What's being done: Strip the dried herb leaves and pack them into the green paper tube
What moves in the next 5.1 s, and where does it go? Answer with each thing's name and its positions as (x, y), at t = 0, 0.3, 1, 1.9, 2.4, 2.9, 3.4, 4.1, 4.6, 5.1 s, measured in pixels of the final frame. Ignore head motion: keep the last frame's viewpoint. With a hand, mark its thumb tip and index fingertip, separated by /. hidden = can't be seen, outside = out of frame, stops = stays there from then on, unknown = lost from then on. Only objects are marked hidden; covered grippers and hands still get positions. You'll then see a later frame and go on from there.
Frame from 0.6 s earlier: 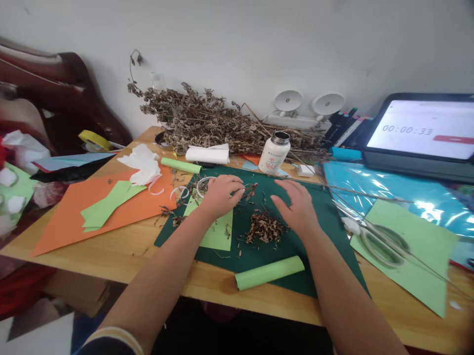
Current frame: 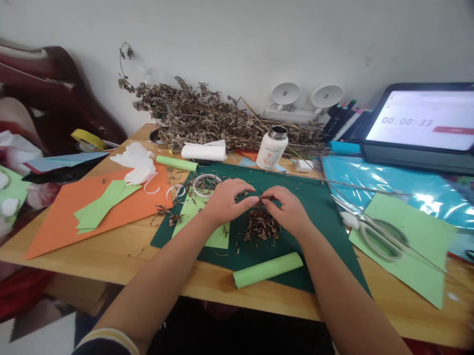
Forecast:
small dried herb sprig: (258, 197) (256, 200) (253, 195) (242, 184) (246, 184) (248, 186) (249, 185) (253, 191) (255, 190) (257, 193)
left hand: (257, 200)/(256, 193) (255, 201)/(254, 202) (250, 192)/(248, 198) (244, 186)/(242, 193) (245, 188)/(244, 195) (248, 190)/(246, 197) (247, 189)/(246, 196) (249, 191)/(248, 198) stops
right hand: (264, 200)/(261, 201) (258, 204)/(255, 204) (260, 209)/(260, 210) (261, 216)/(258, 212) (273, 195)/(272, 200) (270, 200)/(264, 194) (308, 187)/(303, 205) (309, 181)/(303, 209) (273, 199)/(263, 186) (264, 201)/(266, 213)

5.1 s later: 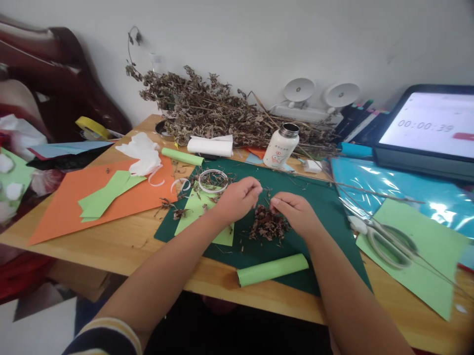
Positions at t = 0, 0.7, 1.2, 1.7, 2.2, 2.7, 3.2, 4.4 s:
long leafy dried herb sprig: hidden (220, 200) (227, 198) (253, 203) (267, 198) (263, 193) (258, 190) (292, 195)
left hand: (259, 190)/(258, 195) (221, 182)/(218, 174) (224, 214)/(218, 204) (252, 210)/(249, 210) (269, 196)/(267, 197) (265, 191)/(261, 196) (253, 177)/(250, 184) (246, 175)/(243, 183)
right hand: (272, 200)/(273, 212) (278, 196)/(278, 207) (275, 196)/(275, 205) (271, 201)/(270, 202) (264, 208)/(268, 211) (273, 197)/(272, 202) (273, 199)/(278, 210) (299, 189)/(300, 196)

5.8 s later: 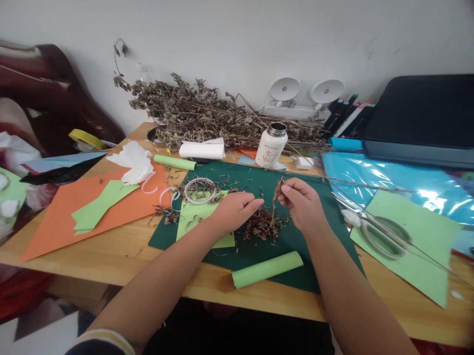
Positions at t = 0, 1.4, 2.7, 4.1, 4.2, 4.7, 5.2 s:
long leafy dried herb sprig: (277, 193) (266, 193) (262, 190) (268, 195) (268, 194) (261, 188) (266, 190)
left hand: (262, 201)/(246, 214) (259, 204)/(257, 210) (253, 199)/(254, 205) (256, 204)/(254, 212) (255, 204)/(254, 212) (252, 201)/(250, 208) (255, 200)/(254, 205)
right hand: (281, 187)/(283, 193) (288, 183)/(287, 190) (282, 191)/(282, 196) (264, 197)/(270, 205) (264, 196)/(270, 205) (287, 181)/(289, 193) (262, 200)/(259, 199)

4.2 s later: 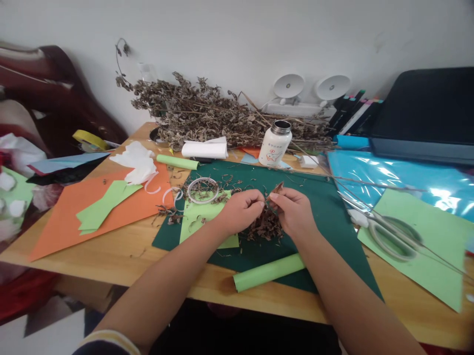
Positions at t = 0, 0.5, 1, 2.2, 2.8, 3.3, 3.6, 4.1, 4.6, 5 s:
long leafy dried herb sprig: (273, 193) (265, 188) (270, 190) (266, 194) (268, 202) (272, 200) (273, 195) (266, 203) (267, 199) (259, 193)
left hand: (259, 204)/(258, 212) (256, 200)/(254, 208) (259, 200)/(258, 205) (259, 203)/(256, 209) (268, 208)/(262, 215) (267, 208)/(262, 215) (264, 206)/(260, 212) (263, 206)/(260, 212) (263, 207)/(259, 213) (254, 198)/(251, 203)
right hand: (268, 196)/(274, 205) (292, 181)/(294, 192) (266, 199)/(263, 199) (275, 192)/(272, 194) (269, 203)/(273, 202) (284, 190)/(287, 193) (300, 180)/(299, 186) (271, 203)/(265, 196) (277, 202)/(286, 201) (289, 196)/(298, 196)

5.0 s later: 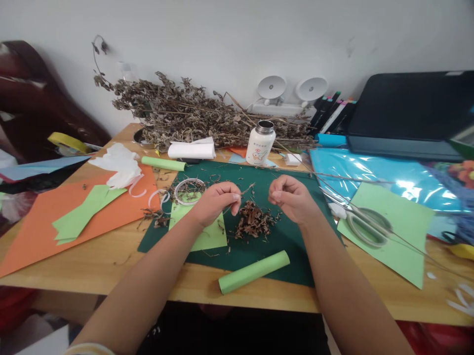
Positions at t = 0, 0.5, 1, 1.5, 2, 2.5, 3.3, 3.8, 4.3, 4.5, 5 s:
long leafy dried herb sprig: (244, 192) (208, 175) hidden hidden hidden hidden hidden hidden hidden hidden hidden
thin dried herb sprig: hidden (223, 194) (223, 194) (223, 194) (231, 189) (230, 182) (232, 186) (227, 184) (235, 192) (236, 194) (245, 202)
left hand: (239, 197)/(236, 203) (209, 175)/(208, 179) (173, 184)/(167, 181) (216, 191)/(216, 189) (226, 187)/(224, 188) (230, 181)/(229, 183) (228, 184)/(228, 186) (230, 186)/(225, 191) (237, 192)/(233, 195) (238, 194)/(233, 200) (246, 207)/(241, 207)
right hand: (273, 194)/(280, 193) (271, 184)/(264, 189) (264, 189)/(258, 191) (259, 191)/(254, 195) (254, 195)/(249, 195) (252, 195)/(248, 187) (254, 195)/(251, 195) (256, 195)/(255, 195) (255, 197)/(254, 199) (249, 202)/(257, 204) (246, 205)/(243, 204)

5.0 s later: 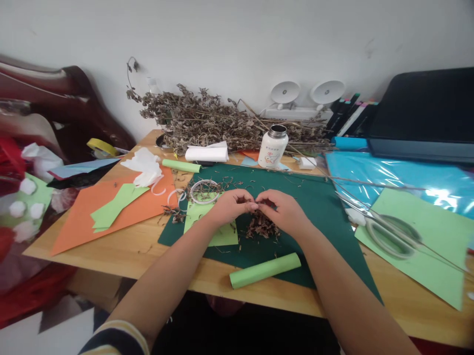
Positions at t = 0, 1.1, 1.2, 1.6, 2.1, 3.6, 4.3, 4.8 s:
thin dried herb sprig: (256, 202) (256, 204) (255, 203) (255, 202) (247, 196) (258, 206) (238, 184) hidden
left hand: (257, 207)/(252, 208) (255, 197)/(249, 202) (255, 197)/(248, 201) (254, 197)/(249, 200) (248, 191)/(243, 195) (257, 206)/(255, 208) (237, 185)/(233, 201) (210, 178)/(208, 176)
right hand: (257, 205)/(255, 204) (262, 206)/(262, 211) (259, 208)/(259, 206) (257, 207)/(257, 211) (258, 204)/(256, 199) (259, 207)/(263, 217) (270, 197)/(284, 209) (271, 195)/(276, 203)

